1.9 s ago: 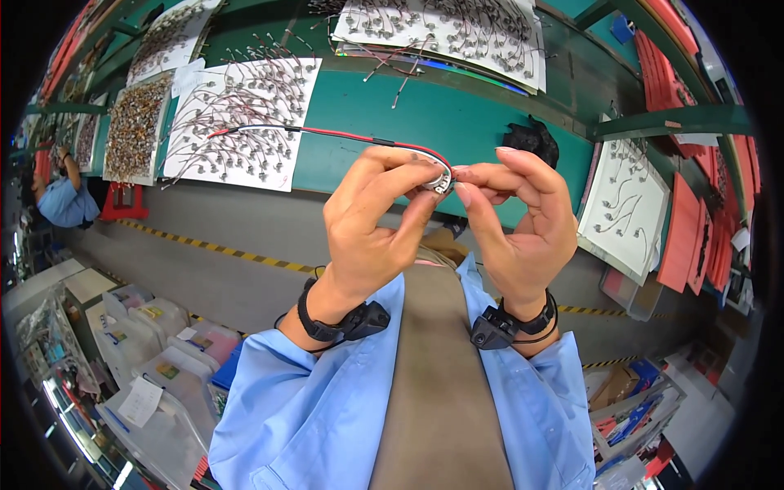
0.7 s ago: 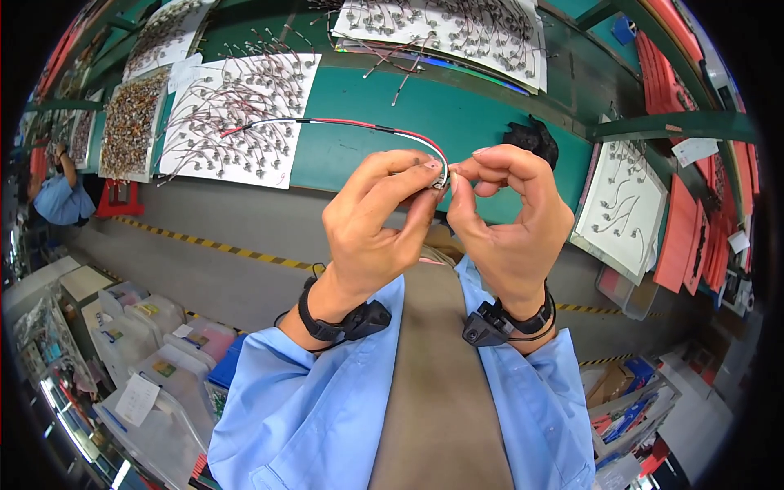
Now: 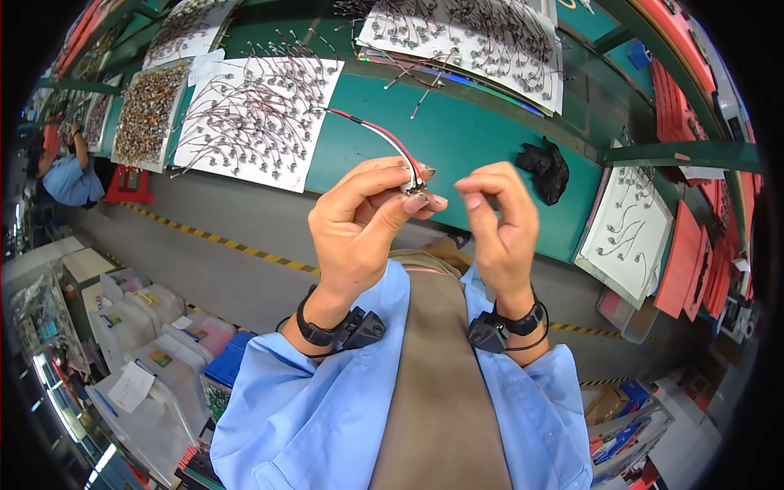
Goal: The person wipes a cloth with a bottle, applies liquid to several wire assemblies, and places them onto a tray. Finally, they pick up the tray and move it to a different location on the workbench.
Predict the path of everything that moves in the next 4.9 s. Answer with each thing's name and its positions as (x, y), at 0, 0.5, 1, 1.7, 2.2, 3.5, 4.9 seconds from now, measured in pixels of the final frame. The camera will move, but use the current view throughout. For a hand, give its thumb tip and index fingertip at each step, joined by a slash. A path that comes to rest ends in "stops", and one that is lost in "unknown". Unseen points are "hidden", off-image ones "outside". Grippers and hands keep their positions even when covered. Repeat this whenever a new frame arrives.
red and white wire assembly: (390, 138) (400, 132) (447, 140) (447, 150) (444, 142) hidden (467, 128)
dark squeeze bottle with white nozzle: hidden (504, 198) (504, 198) (573, 182) (616, 234) (621, 242) (624, 228)
left hand: (409, 199)/(412, 170) (415, 181)/(421, 160) (459, 182)/(463, 164) (463, 202)/(466, 178) (453, 207)/(463, 187) unknown
right hand: (466, 195)/(467, 186) (437, 240)/(433, 234) (518, 209)/(485, 204) (602, 186)/(580, 158) (635, 292)/(640, 187) (626, 291)/(641, 202) (623, 272)/(649, 201)

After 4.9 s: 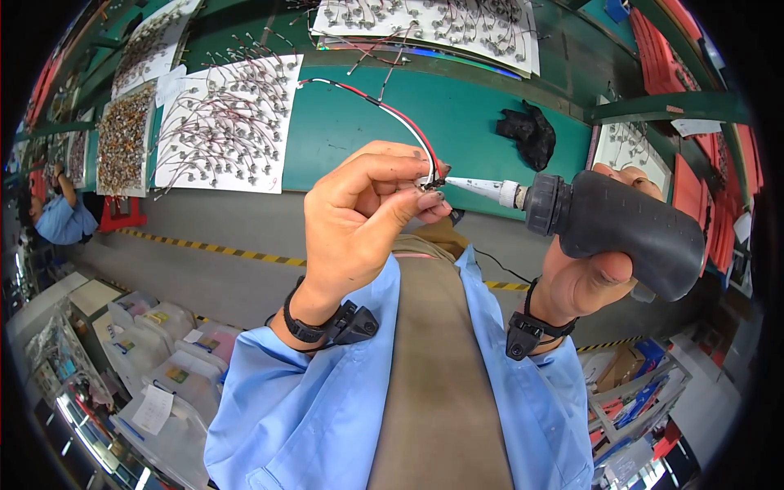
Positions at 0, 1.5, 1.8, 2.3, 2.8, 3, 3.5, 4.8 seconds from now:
red and white wire assembly: (397, 115) (410, 126) (414, 130) (400, 129) (397, 127) (398, 125) (432, 132) (186, 246)
dark squeeze bottle with white nozzle: (609, 222) (585, 179) (579, 180) (591, 199) (537, 186) (490, 189) (508, 160) (502, 167)
left hand: (415, 193)/(425, 173) (417, 195)/(428, 166) (417, 201)/(432, 171) (408, 201)/(415, 168) (420, 201)/(418, 173) (433, 192)/(430, 169) (463, 177)/(456, 161) (222, 290)/(212, 277)
right hand: (607, 282)/(643, 178) (643, 204)/(598, 133) (634, 204)/(589, 135) (631, 207)/(590, 165) (558, 181)/(515, 174) (508, 178)/(471, 180) (505, 156)/(484, 159) (512, 183)/(474, 170)

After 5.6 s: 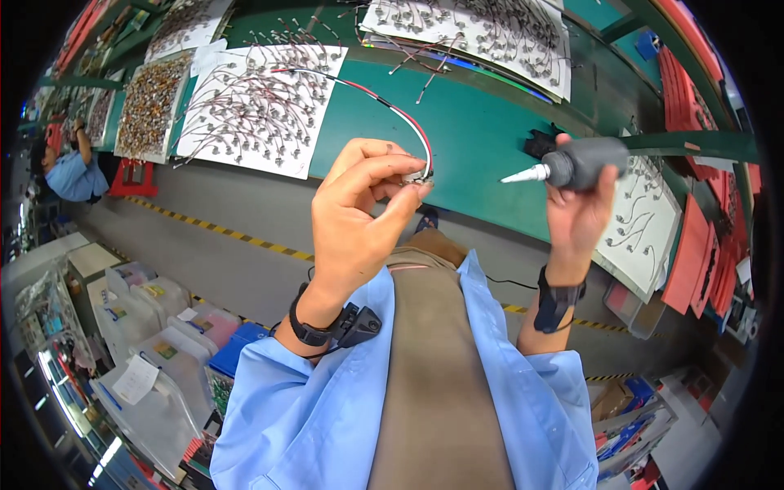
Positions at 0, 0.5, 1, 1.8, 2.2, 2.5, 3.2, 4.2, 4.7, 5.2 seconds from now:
red and white wire assembly: (392, 108) (356, 84) (349, 76) (367, 61) (369, 58) (371, 55) (365, 54) (412, 96) (398, 114) (402, 121)
dark squeeze bottle with white nozzle: (579, 163) (600, 265) (589, 249) (604, 238) (604, 237) (602, 239) (597, 240) (564, 172) (517, 182) (486, 200)
left hand: (417, 189)/(418, 164) (418, 181)/(418, 159) (423, 177)/(422, 161) (433, 160)/(436, 143) unknown
right hand: (617, 174)/(582, 140) (577, 347)/(649, 211) (571, 312)/(636, 198) (593, 312)/(639, 206) (586, 301)/(641, 208) (581, 303)/(636, 211) (575, 301)/(630, 207) (583, 185)/(559, 175) (509, 179)/(489, 175) (500, 198)/(484, 196)

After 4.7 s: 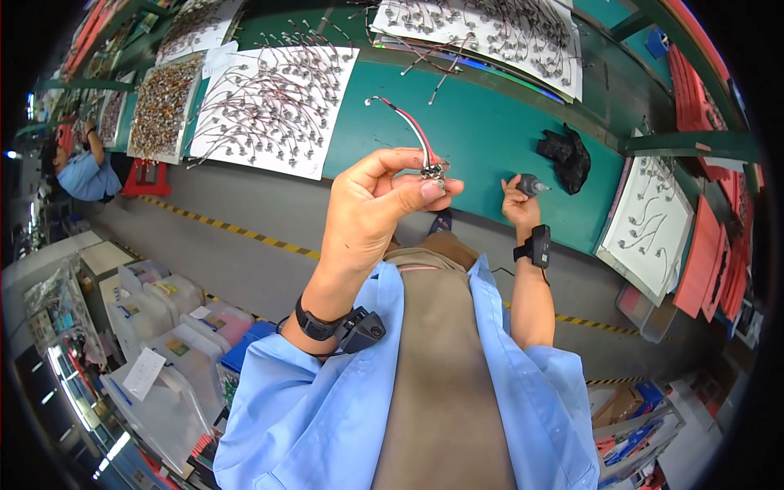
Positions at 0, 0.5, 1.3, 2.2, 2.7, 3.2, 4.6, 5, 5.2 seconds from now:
red and white wire assembly: (410, 121) (414, 128) (407, 134) (405, 151) (399, 164) (396, 174) (418, 151) (416, 151) (417, 144)
left hand: (430, 177)/(431, 158) (434, 187)/(431, 169) (435, 213)/(432, 187) (431, 226)/(428, 203) (425, 239)/(422, 219) (423, 251)/(421, 230) (437, 228)/(438, 207) (434, 226)/(435, 203) (436, 222)/(436, 197)
right hand: (521, 181)/(501, 177) (512, 200)/(496, 198) (436, 256)/(470, 190) (427, 263)/(458, 218) (418, 278)/(446, 228) (415, 288)/(439, 242) (471, 234)/(464, 223) (478, 231)/(461, 219) (488, 217)/(485, 206)

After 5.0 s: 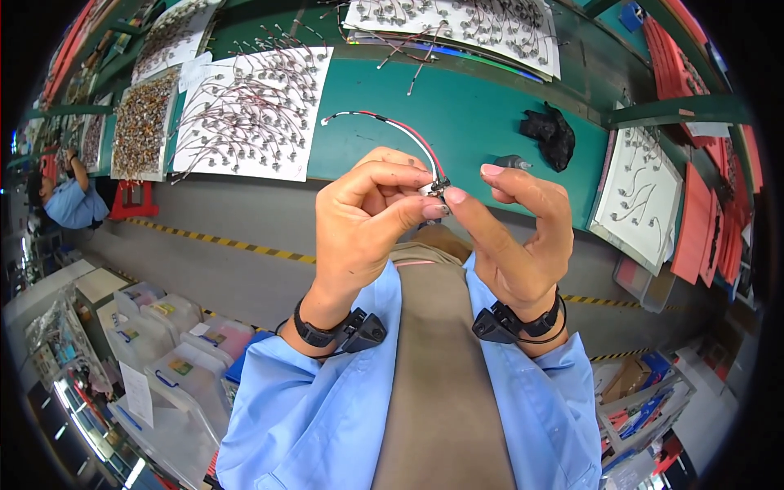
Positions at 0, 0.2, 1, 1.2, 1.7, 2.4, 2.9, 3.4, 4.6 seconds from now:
red and white wire assembly: (404, 129) (404, 121) (492, 130) (581, 184) (672, 261) (688, 235) (695, 237) (640, 304) (184, 197)
left hand: (430, 205)/(429, 181) (431, 201)/(429, 174) (487, 198)/(499, 180) (562, 239)/(576, 231) (657, 286)/(661, 282) (681, 248)/(681, 244) (689, 264)/(692, 261) (647, 309)/(650, 308) (217, 200)/(211, 196)
right hand: (476, 207)/(459, 195) (484, 192)/(482, 179) (564, 251)/(566, 249) (578, 291)/(575, 288) (611, 338)/(607, 335) (637, 329)/(634, 328) (671, 280)/(669, 281) (640, 301)/(638, 300) (389, 226)/(391, 228)

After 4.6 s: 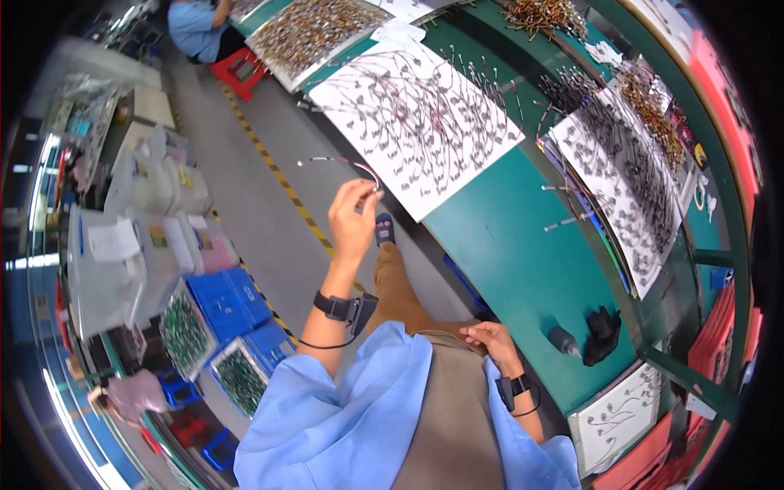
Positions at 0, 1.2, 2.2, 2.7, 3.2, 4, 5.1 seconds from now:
red and white wire assembly: (347, 162) (393, 31) hidden hidden hidden hidden hidden
white-lined metal tray with a few wire assemblies: (619, 416) (619, 416) (619, 416) (619, 416) (612, 418) (542, 459) (280, 201)
left hand: (376, 197)/(374, 189) (412, 48)/(411, 44) (523, 335)/(520, 333) (535, 420)/(529, 410) (506, 433)/(501, 423) (398, 451)/(405, 442) (193, 287)/(203, 272)
right hand: (472, 330)/(471, 331) (393, 197)/(389, 204) (572, 435)/(560, 430) (600, 442)/(593, 437) (580, 455)/(578, 450) outside (287, 295)/(298, 277)

